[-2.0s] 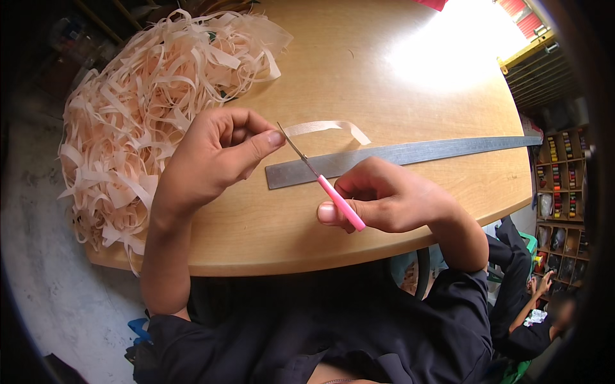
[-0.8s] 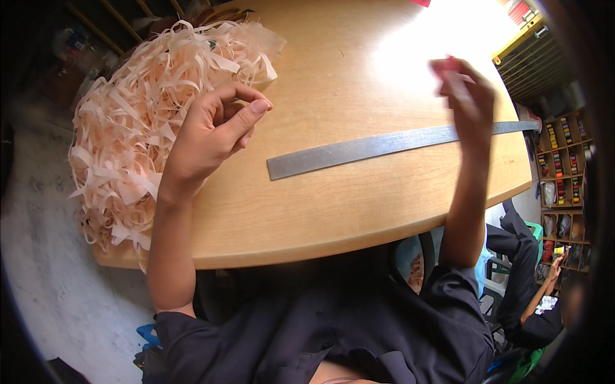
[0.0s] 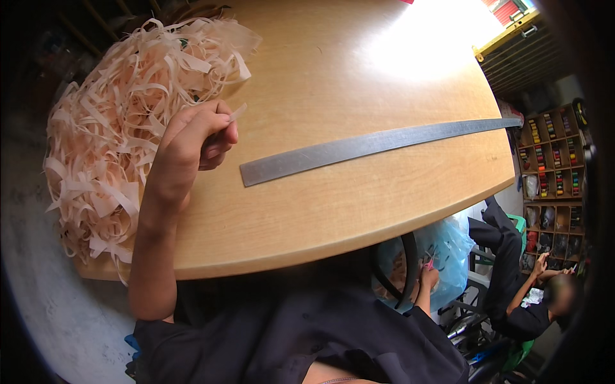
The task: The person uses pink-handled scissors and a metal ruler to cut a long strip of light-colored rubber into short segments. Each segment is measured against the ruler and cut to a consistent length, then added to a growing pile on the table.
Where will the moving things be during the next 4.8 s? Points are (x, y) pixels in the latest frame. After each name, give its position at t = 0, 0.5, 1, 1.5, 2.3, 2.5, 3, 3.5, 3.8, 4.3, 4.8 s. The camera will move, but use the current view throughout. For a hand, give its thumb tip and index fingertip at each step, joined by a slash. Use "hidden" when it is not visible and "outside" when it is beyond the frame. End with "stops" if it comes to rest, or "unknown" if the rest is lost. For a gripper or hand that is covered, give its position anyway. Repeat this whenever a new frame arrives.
pink-handled scissors: (430, 262) (466, 261) (310, 109) (305, 124) (328, 119) (323, 133) (322, 134) (323, 133) (323, 133) (323, 109) (273, 176)
long pale rubber strip: (236, 113) (273, 141) (279, 143) (260, 148) (250, 173) (249, 173) (247, 170) (240, 179) (243, 177) (246, 172) (214, 108)
left hand: (221, 110)/(233, 136) (273, 137)/(274, 154) (274, 145)/(274, 155) (256, 147)/(251, 148) (246, 177)/(230, 182) (245, 178)/(227, 185) (244, 173)/(228, 181) (234, 181)/(223, 187) (235, 179)/(227, 183) (236, 173)/(229, 178) (207, 115)/(206, 138)
right hand: (425, 264)/(426, 269) (464, 257)/(464, 262) (314, 136)/(313, 145) (328, 139)/(334, 137) (345, 131)/(348, 127) (344, 148)/(349, 138) (345, 150)/(347, 138) (347, 147)/(348, 134) (346, 146)/(348, 131) (332, 128)/(343, 123) (265, 212)/(302, 225)

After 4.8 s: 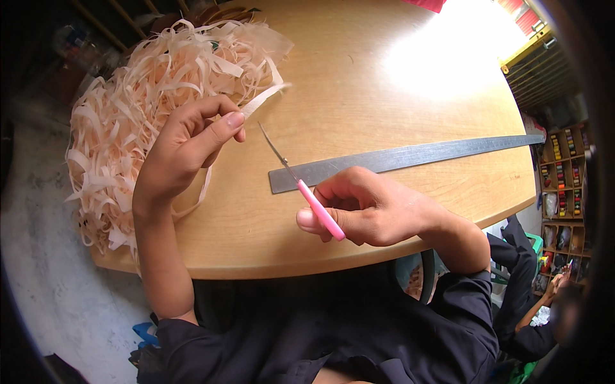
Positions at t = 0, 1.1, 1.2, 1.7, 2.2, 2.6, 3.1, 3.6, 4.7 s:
pink-handled scissors: (302, 185) (312, 156) (329, 122) (335, 93) (346, 99) (529, 237) (461, 287) (527, 216) (354, 106)
long pale rubber strip: (245, 113) (206, 185) (223, 114) (272, 127) (301, 147) (275, 125) (292, 132) (302, 142) (298, 152)
short pale rubber segment: hidden (286, 102) (286, 102) (288, 100) (310, 106) (544, 231) hidden hidden hidden
left hand: (239, 120)/(236, 142) (244, 119)/(241, 135) (245, 111)/(239, 119) (276, 133)/(274, 125) (301, 154)/(309, 136) (267, 115)/(273, 133) (280, 133)/(285, 145) (294, 144)/(293, 151) (269, 158)/(262, 164)
right hand: (292, 221)/(327, 236) (299, 193)/(327, 212) (310, 158)/(329, 181) (327, 121)/(327, 117) (331, 120)/(318, 126) (526, 228)/(522, 219) (459, 284)/(455, 292) (518, 210)/(519, 195) (362, 131)/(379, 149)

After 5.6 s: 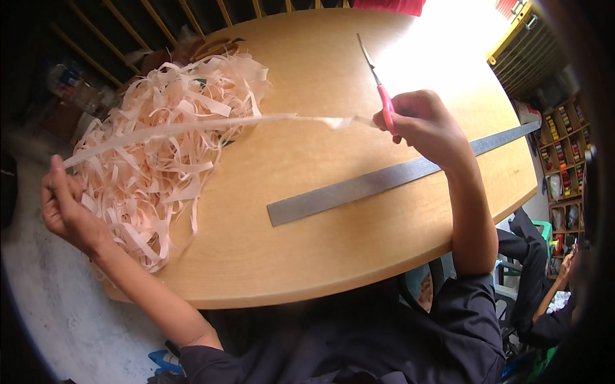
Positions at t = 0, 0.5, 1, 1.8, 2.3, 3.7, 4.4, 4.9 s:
pink-handled scissors: (381, 88) (333, 142) (328, 148) (341, 162) (338, 170) (346, 162) (343, 173) (346, 173)
long pale rubber strip: (211, 125) (248, 189) (296, 182) (290, 206) (292, 211) (231, 217) (276, 217) (274, 218)
left hand: (60, 164)/(69, 186) (86, 149)/(62, 148) (296, 197)/(292, 200) (278, 213)/(271, 214) (282, 218)/(273, 218) (329, 232)/(339, 200) (282, 224)/(267, 212) (267, 224)/(258, 215)
right hand: (377, 119)/(383, 127) (343, 165)/(358, 180) (344, 172)/(353, 179) (364, 179)/(370, 173) (361, 184)/(365, 176) (371, 175)/(375, 166) (365, 186)/(374, 181) (367, 186)/(373, 180)

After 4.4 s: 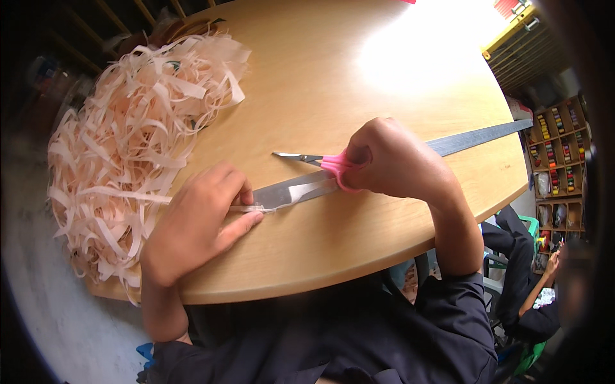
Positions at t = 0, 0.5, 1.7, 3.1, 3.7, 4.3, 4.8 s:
pink-handled scissors: (325, 161) (327, 160) (329, 161) (333, 113) (284, 202) stops
long pale rubber strip: (252, 208) (250, 209) (247, 215) (238, 162) (247, 150) (242, 151) (238, 145)
left hand: (257, 216)/(242, 203) (242, 216)/(232, 206) (237, 217)/(235, 211) (227, 170)/(220, 165) (235, 159)/(230, 151) (230, 157)/(227, 148) (226, 159)/(226, 149)
right hand: (348, 175)/(358, 170) (351, 176)/(357, 169) (351, 174)/(362, 168) (313, 151)/(333, 177) (272, 231)/(312, 261) (276, 234)/(314, 258) (269, 235)/(314, 259)

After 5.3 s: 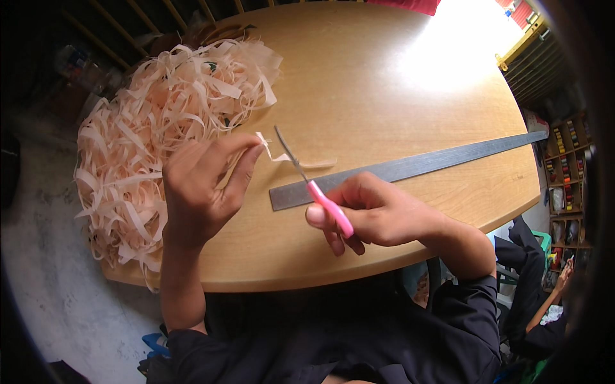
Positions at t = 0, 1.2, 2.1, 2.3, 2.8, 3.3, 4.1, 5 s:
pink-handled scissors: (312, 186) (332, 133) (493, 270) (469, 295) (491, 295) (445, 174) (353, 134) (353, 149)
long pale rubber strip: (261, 139) (284, 175) (283, 173) (284, 172) (292, 163) (287, 156) (288, 182) (316, 190)
short pale rubber segment: (298, 161) (313, 188) hidden hidden hidden hidden hidden hidden
left hand: (253, 146)/(251, 140) (290, 176)/(287, 170) (266, 172)/(285, 170) (272, 169)/(290, 169) (280, 164)/(293, 156) (280, 161)/(284, 156) (278, 182)/(274, 187) (308, 204)/(320, 175)
right hand: (302, 214)/(334, 241) (325, 160)/(327, 154) (489, 264)/(488, 266) (463, 293)/(462, 298) (491, 289)/(491, 293) (425, 171)/(425, 163) (355, 159)/(359, 171) (366, 174)/(376, 179)

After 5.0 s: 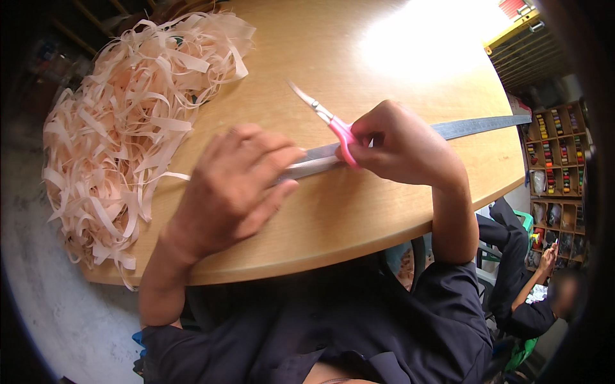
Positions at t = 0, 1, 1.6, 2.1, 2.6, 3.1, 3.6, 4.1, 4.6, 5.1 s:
pink-handled scissors: (333, 123) (338, 123) (330, 133) (331, 134) (331, 134) (333, 122) (289, 175) (288, 175) (287, 176) (289, 181)
long pale rubber strip: (293, 168) (215, 175) (254, 171) (247, 179) (246, 182) (249, 176) (231, 115) (245, 119) (251, 127) (245, 135)
left hand: (286, 183)/(297, 151) (316, 207)/(327, 167) (262, 180)/(264, 159) (238, 184)/(232, 176) (235, 189)/(230, 182) (237, 184)/(232, 174) (222, 127)/(214, 124) (236, 131)/(229, 122) stops
right hand: (348, 149)/(359, 155) (361, 144)/(370, 140) (354, 151)/(368, 147) (357, 154)/(367, 146) (355, 151)/(371, 151) (348, 142)/(363, 146) (271, 203)/(316, 234) (275, 202)/(318, 230) (274, 205)/(323, 234) (274, 210)/(324, 235)

